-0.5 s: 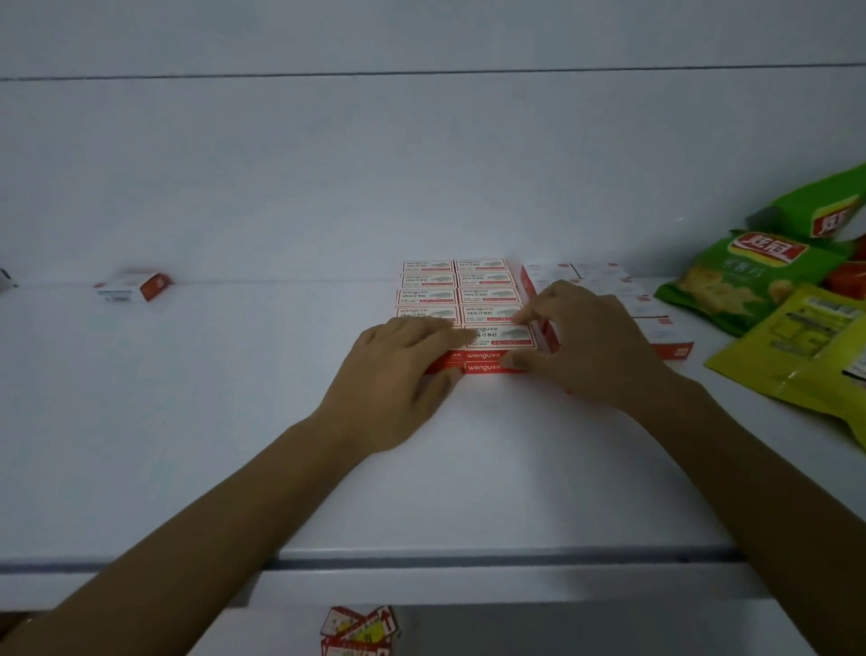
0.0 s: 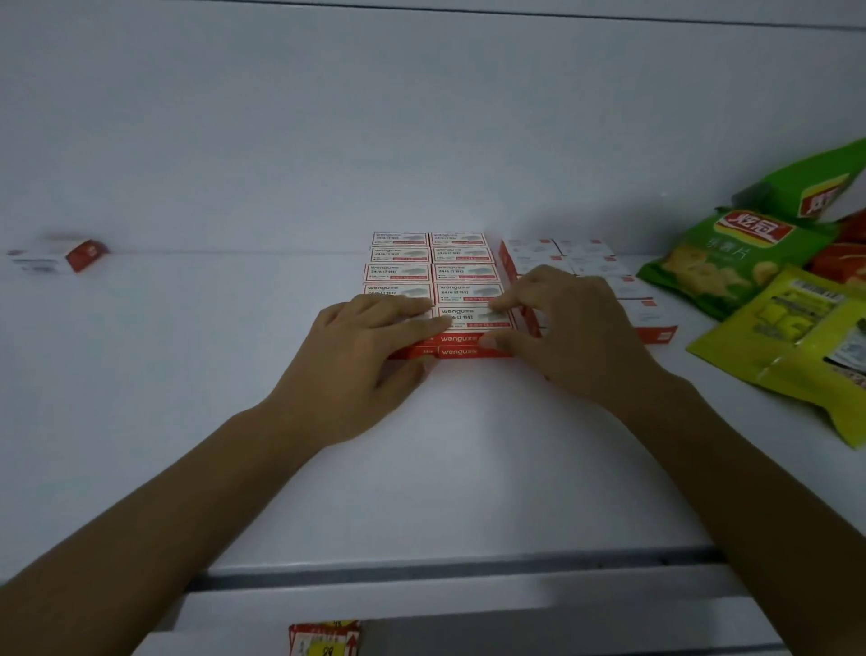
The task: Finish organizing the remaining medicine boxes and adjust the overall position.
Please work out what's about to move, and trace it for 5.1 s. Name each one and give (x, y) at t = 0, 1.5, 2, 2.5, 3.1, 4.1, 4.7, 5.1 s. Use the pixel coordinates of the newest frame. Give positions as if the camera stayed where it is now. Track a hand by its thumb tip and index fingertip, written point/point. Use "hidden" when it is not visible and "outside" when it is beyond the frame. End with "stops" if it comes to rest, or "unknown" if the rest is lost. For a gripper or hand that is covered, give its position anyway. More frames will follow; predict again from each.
small white medicine box with red sides: (58, 256) (58, 256) (44, 259) outside outside (451, 472) outside (763, 456)
left hand: (426, 354)/(444, 315) outside outside outside outside (403, 563)/(435, 496) outside (765, 416)/(738, 360)
right hand: (478, 330)/(488, 292) outside/(2, 222) (21, 281)/(44, 241) outside outside outside/(501, 589) outside/(709, 627) (773, 520)/(801, 409)

